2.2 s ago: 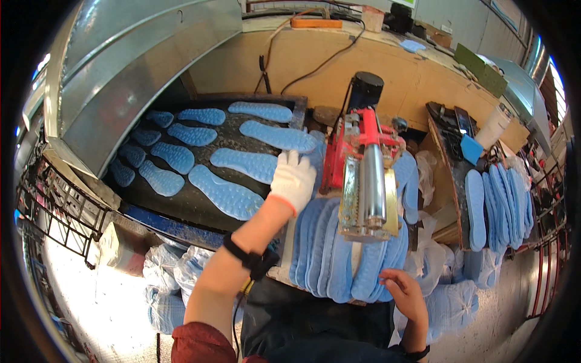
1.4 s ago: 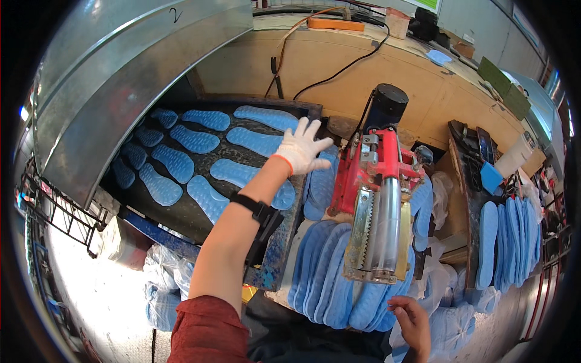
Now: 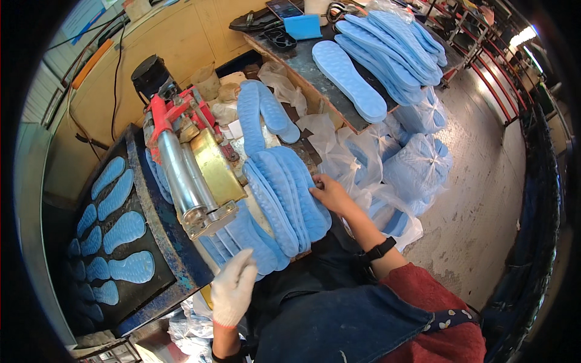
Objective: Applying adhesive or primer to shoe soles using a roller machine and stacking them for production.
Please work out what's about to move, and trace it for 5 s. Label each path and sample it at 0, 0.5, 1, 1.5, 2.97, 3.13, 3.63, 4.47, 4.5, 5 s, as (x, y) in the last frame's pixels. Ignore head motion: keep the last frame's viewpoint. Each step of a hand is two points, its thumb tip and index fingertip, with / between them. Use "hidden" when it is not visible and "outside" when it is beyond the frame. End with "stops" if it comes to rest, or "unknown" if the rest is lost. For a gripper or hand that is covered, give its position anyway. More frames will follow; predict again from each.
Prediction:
light blue shoe sole: (310, 195) (307, 169) (300, 181) (317, 190) (328, 180) (335, 182) (315, 201) hidden hidden hidden
left hand: (250, 267)/(246, 253) (275, 212)/(248, 195) (288, 213)/(268, 185) (296, 201)/(273, 183) (330, 204)/(318, 194) (325, 203)/(311, 201) (320, 208)/(313, 195) (200, 304)/(197, 294) (198, 303)/(196, 293) (186, 303)/(186, 292)
right hand: (312, 188)/(314, 178) (320, 181)/(324, 174) (314, 198)/(309, 171) (318, 191)/(308, 164) (339, 182)/(334, 161) (344, 182)/(338, 163) (305, 191)/(304, 171) (292, 205)/(285, 189) (294, 204)/(287, 190) (306, 213)/(296, 188)

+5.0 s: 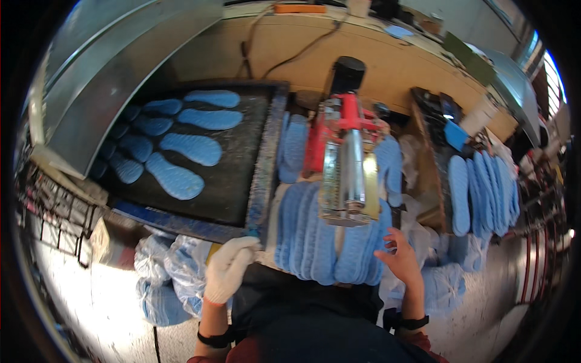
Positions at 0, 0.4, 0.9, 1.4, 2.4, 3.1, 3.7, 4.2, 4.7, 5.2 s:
light blue shoe sole: hidden hidden hidden hidden (375, 182) (350, 179) (307, 221) (234, 181) (215, 182) (215, 182)
light blue shoe sole: hidden hidden hidden hidden hidden hidden hidden (386, 221) (383, 181) (363, 174)
left hand: (246, 252)/(254, 243) (229, 242)/(239, 235) (226, 236)/(236, 223) (247, 228)/(230, 195) (273, 218)/(269, 186) (303, 163)/(304, 143) (294, 230)/(294, 197) (211, 176)/(226, 169) (210, 184)/(199, 165) (324, 138)/(319, 112)
right hand: (379, 258)/(385, 238) outside outside (348, 247)/(362, 237) (407, 202)/(403, 187) (356, 234)/(355, 227) (336, 236)/(340, 227) (388, 219)/(390, 204) (401, 199)/(397, 181) (400, 212)/(405, 204)

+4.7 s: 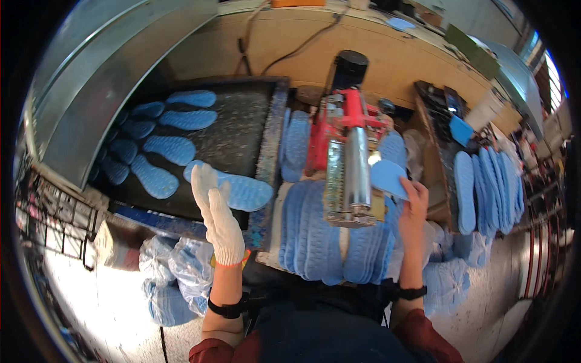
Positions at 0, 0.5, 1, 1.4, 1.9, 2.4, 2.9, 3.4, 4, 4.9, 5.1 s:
light blue shoe sole: (389, 179) (371, 175) (322, 183) (301, 222) (232, 150) (216, 152) stops
light blue shoe sole: hidden hidden hidden hidden hidden (381, 235) (381, 170) (365, 175) (309, 199) (233, 121) (228, 124)
light blue shoe sole: hidden hidden hidden hidden hidden hidden hidden hidden hidden (362, 244) (381, 230)
left hand: (210, 190)/(198, 168) (327, 139)/(321, 110) (294, 169)/(315, 165) (285, 202)/(312, 206) (207, 141)/(222, 136) (225, 152)/(221, 146) (304, 147)/(307, 124) (322, 153)/(318, 129) (290, 185)/(311, 187) (208, 110)/(224, 112) (196, 104)/(199, 111)
right hand: (407, 198)/(403, 180) (406, 210)/(410, 203) (360, 232)/(369, 217) (363, 229)/(370, 223) (364, 229)/(372, 225) (396, 214)/(398, 204) (398, 194)/(399, 175) (404, 212)/(402, 206) (334, 225)/(335, 220) (372, 222)/(368, 213) (390, 217)/(388, 205)

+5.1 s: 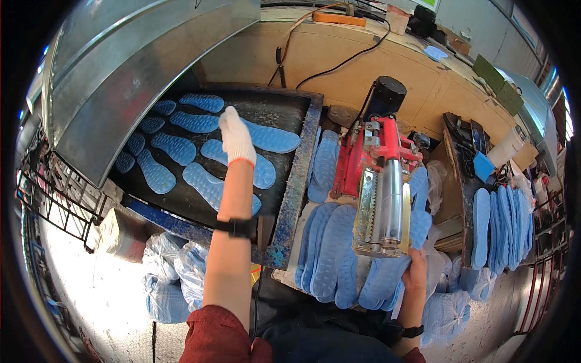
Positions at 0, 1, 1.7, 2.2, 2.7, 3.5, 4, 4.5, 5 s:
light blue shoe sole: (397, 259) (398, 203) (335, 221) (280, 141) (256, 110) (286, 120) stops
light blue shoe sole: hidden hidden hidden hidden hidden hidden (530, 237) (530, 228) (397, 273)
stack of light blue soles: (386, 280) (386, 280) (386, 280) (386, 280) (386, 280) (392, 269) (382, 265) (389, 267) (369, 274)
left hand: (230, 110)/(230, 117) (359, 161)/(356, 139) (325, 203)/(343, 203) (253, 117)/(274, 111) (247, 119)/(240, 93) (369, 259)/(360, 245) (378, 256)/(364, 236) (391, 255)/(373, 243) (374, 252)/(373, 240)
right hand: (408, 248)/(408, 235) (424, 237)/(430, 227) (390, 251)/(394, 246) (389, 256)/(393, 245) (385, 258)/(394, 248) (408, 253)/(420, 243) (527, 225)/(533, 228) (529, 227)/(533, 225) (399, 285)/(406, 261)

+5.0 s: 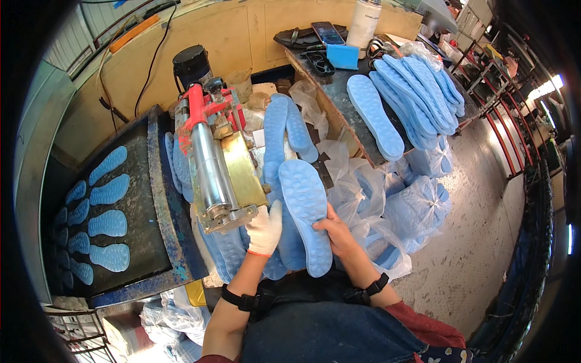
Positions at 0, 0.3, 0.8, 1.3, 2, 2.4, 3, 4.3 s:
light blue shoe sole: (306, 216) (309, 221) (311, 221) (323, 207) (310, 202) (312, 207) (438, 82) hidden
stack of light blue soles: (285, 231) (288, 229) (286, 217) (284, 205) (284, 205) (307, 225) (304, 217) (293, 220)
left hand: (275, 208)/(267, 199) (282, 200)/(289, 185) (294, 197)/(290, 186) (306, 176)/(309, 178) (284, 168)/(287, 164) (276, 177)/(294, 171) (289, 206)/(284, 185) (143, 235)/(152, 213)
right hand: (315, 227)/(310, 198) (319, 231)/(314, 202) (321, 234)/(321, 202) (335, 217)/(343, 199) (322, 222)/(329, 198) (321, 211)/(335, 206) (446, 72)/(449, 65) (297, 153)/(283, 136)

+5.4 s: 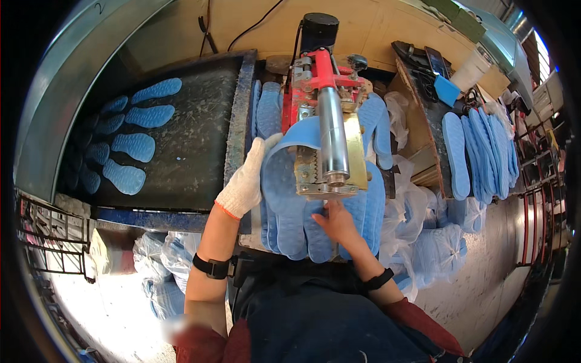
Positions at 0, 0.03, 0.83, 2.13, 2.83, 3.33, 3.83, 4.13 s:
light blue shoe sole: (289, 148) (287, 150) (196, 165) (175, 170) stops
light blue shoe sole: (318, 231) (318, 231) (333, 224) (351, 144) (266, 197) (187, 136) stops
light blue shoe sole: hidden hidden hidden (351, 218) (351, 218) (351, 219) (382, 184) (364, 137)
left hand: (256, 138)/(283, 136) (255, 140)/(283, 140) (167, 157)/(180, 153) (275, 122)/(277, 96) (260, 187)/(285, 182) (166, 125)/(190, 119) (169, 119)/(173, 117) (242, 121)/(248, 99)
right hand: (314, 215)/(326, 200) (314, 216)/(326, 200) (335, 206)/(336, 194) (360, 198)/(372, 182) (353, 208)/(365, 188) (358, 205)/(367, 188) (389, 177)/(393, 160) (386, 158)/(381, 138)

